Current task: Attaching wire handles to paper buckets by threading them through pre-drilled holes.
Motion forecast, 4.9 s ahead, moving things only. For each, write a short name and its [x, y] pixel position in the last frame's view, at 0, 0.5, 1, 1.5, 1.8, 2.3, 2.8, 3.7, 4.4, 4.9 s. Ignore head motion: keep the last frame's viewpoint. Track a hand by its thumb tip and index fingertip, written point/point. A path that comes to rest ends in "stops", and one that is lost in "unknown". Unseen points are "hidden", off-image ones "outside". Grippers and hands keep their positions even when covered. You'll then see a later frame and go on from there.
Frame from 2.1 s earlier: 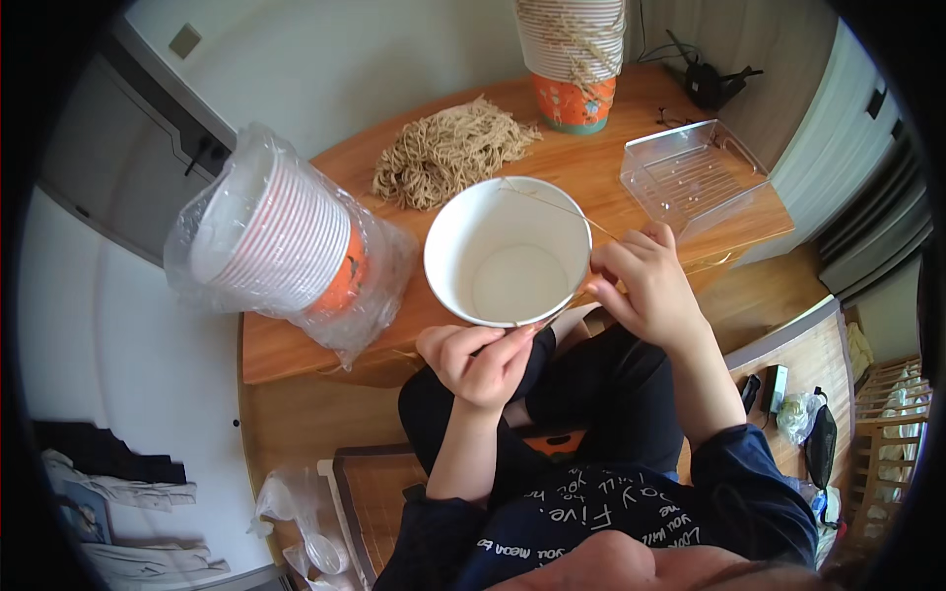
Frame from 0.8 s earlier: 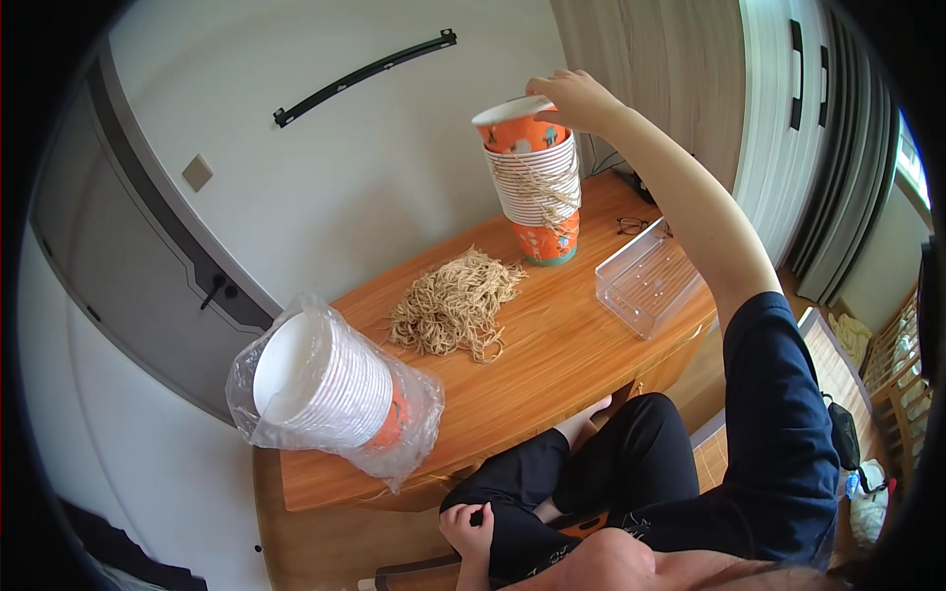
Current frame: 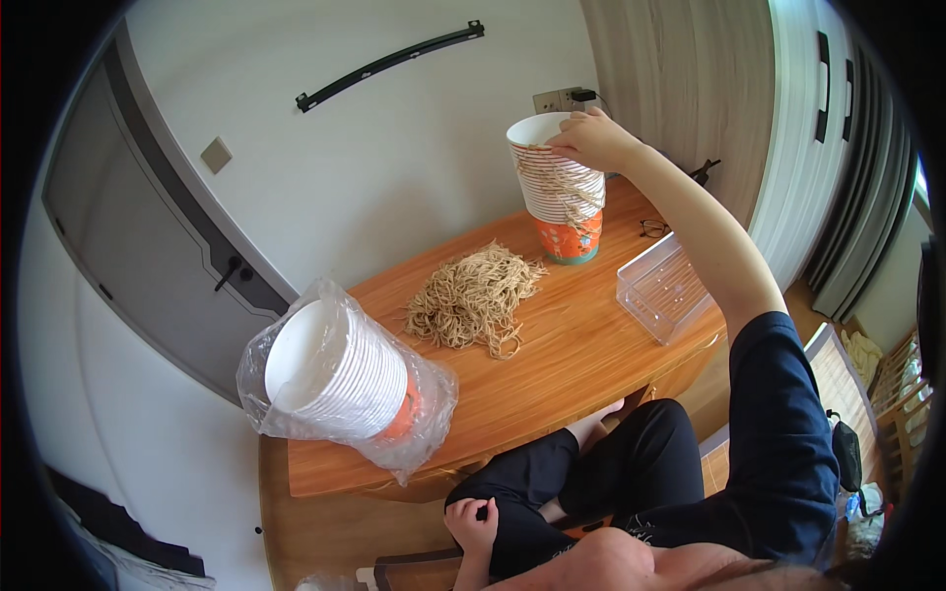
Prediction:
orange paper bucket: [306, 355] [306, 355] [306, 355] [306, 355] [306, 355] [308, 351] [306, 347] [255, 331] [526, 403] [512, 380]
piece of tan twine: hidden hidden hidden hidden hidden hidden [516, 322] [517, 293] [694, 467] [615, 490]
left hand: [492, 501]/[485, 506] [489, 500]/[483, 506] [488, 500]/[481, 505] [498, 495]/[491, 493] [319, 482]/[299, 474] [293, 393]/[294, 385] [297, 402]/[296, 395] [243, 368]/[232, 356] [494, 461]/[498, 460] [467, 424]/[468, 411]
right hand: [556, 151]/[553, 151] [577, 114]/[577, 116] [582, 129]/[591, 119] [583, 129]/[588, 109] [533, 207]/[534, 176] [518, 314]/[513, 307] [519, 327]/[522, 322] [514, 285]/[519, 290] [709, 459]/[693, 466] [638, 486]/[630, 493]

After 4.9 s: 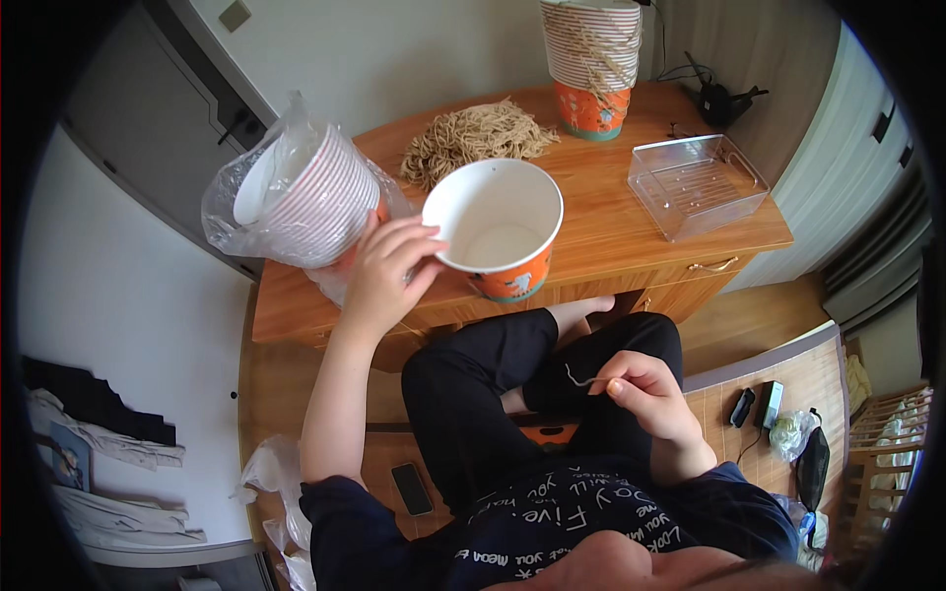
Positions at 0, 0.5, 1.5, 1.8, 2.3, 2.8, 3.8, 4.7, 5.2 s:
piece of tan twine: [582, 380] [572, 371] [552, 353] [547, 351] [552, 349] [537, 340] [507, 321] stops
left hand: [435, 265]/[438, 248] [589, 400]/[580, 358] [526, 345]/[527, 375] [517, 344]/[521, 377] [545, 348]/[560, 366] [539, 349]/[543, 350] [494, 297]/[502, 308] [492, 283]/[500, 289] [494, 285]/[505, 294]
right hand: [609, 383]/[598, 389] [563, 411]/[562, 396] [560, 366]/[562, 317] [559, 357]/[569, 324] [564, 351]/[551, 325] [539, 346]/[511, 322] [541, 310]/[536, 284] [504, 236]/[495, 229] [501, 262]/[494, 259]

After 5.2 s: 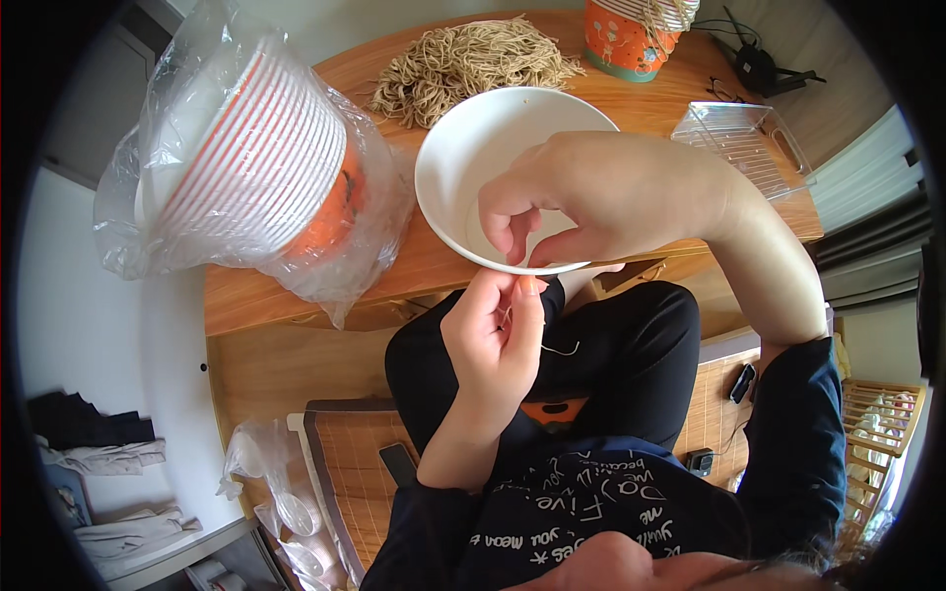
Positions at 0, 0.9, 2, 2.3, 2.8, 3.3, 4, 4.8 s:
piece of tan twine: [544, 334] [541, 301] [543, 316] [541, 313] [532, 305] [537, 301] [533, 298] [515, 273]
left hand: [521, 277]/[533, 287] [526, 313]/[535, 299] [534, 316]/[531, 308] [536, 322]/[528, 311] [529, 320]/[513, 307] [537, 329]/[521, 303] [537, 325]/[530, 312] [503, 308]/[490, 306]
right hand: [541, 252]/[529, 246] [550, 345]/[553, 338] [556, 382]/[565, 380] [537, 374]/[553, 372] [545, 350]/[587, 323] [550, 333]/[570, 316] [553, 326]/[578, 305] [506, 316]/[501, 281]

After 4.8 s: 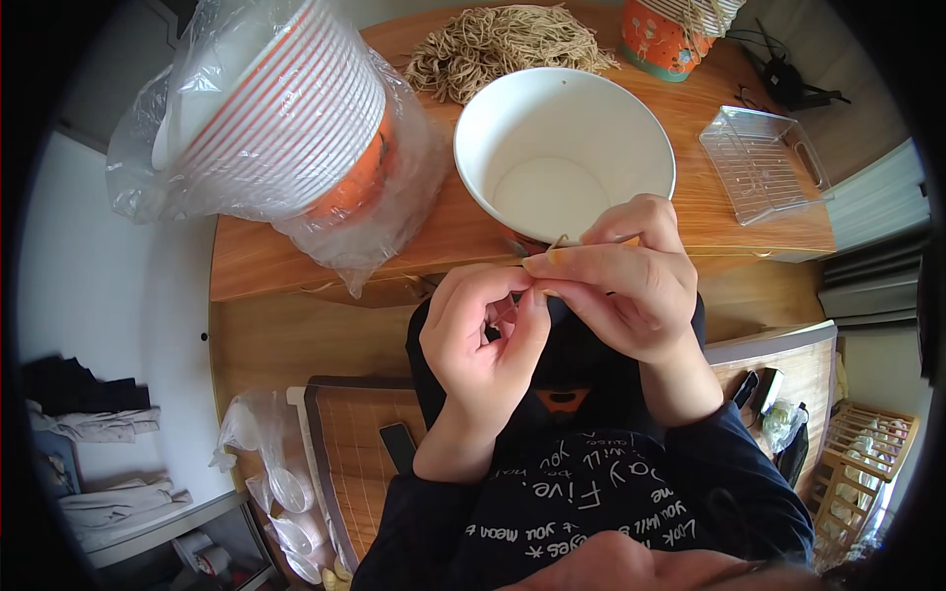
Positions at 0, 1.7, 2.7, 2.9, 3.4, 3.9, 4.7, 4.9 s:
right hand: [540, 292]/[543, 253] [549, 287]/[585, 261] [552, 290]/[569, 265] [550, 294]/[565, 269] [564, 289]/[568, 266] [563, 280]/[586, 286] [565, 290]/[572, 273] [564, 288]/[571, 265]

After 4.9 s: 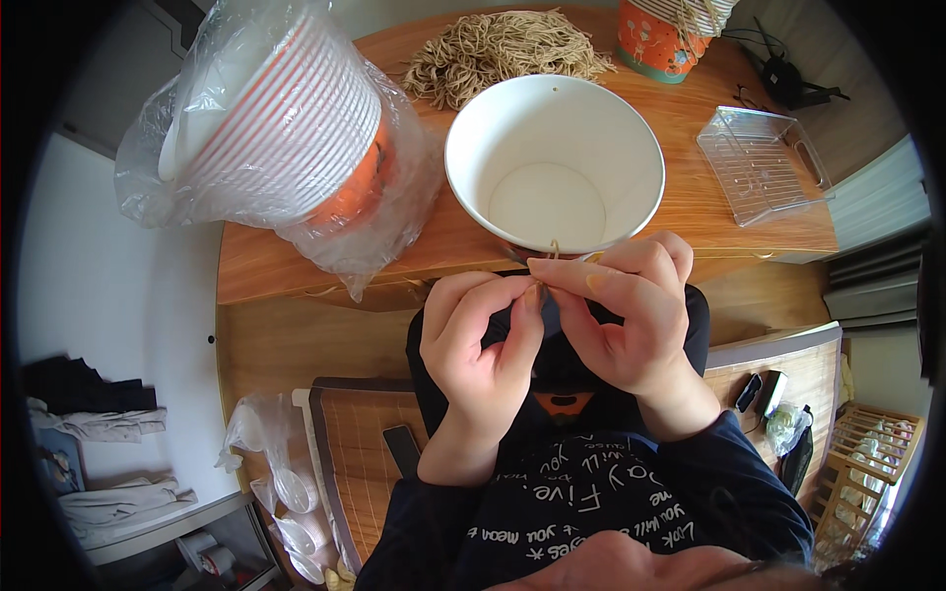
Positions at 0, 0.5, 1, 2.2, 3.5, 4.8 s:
piece of tan twine: [551, 259] [556, 259] [555, 259] [561, 262] [568, 265] [576, 277]
left hand: [530, 291]/[521, 281] [535, 289]/[531, 283] [545, 288]/[535, 283] [554, 293]/[546, 287] [560, 300]/[555, 294] [569, 296]/[564, 289]
right hand: [556, 291]/[560, 268] [559, 289]/[575, 269] [567, 284]/[604, 255] [568, 288]/[607, 251] [580, 291]/[616, 268] [596, 289]/[645, 266]

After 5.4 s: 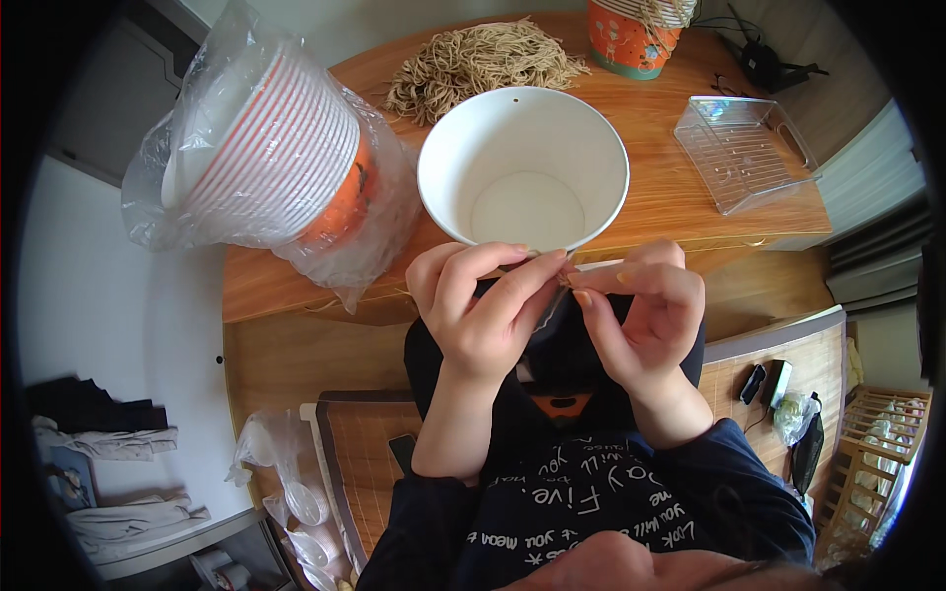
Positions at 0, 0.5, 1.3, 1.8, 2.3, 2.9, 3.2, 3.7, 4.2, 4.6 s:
left hand: [554, 269]/[556, 255] [562, 263]/[554, 258] [566, 285]/[562, 278] [546, 282]/[556, 277] unknown
right hand: [582, 291]/[625, 274] [591, 306]/[659, 278] [596, 292]/[630, 302] [582, 303]/[587, 295] [583, 299]/[588, 293] [610, 295]/[652, 282] [586, 293]/[596, 280] [585, 286]/[600, 302] [596, 290]/[629, 309] [584, 292]/[591, 288]

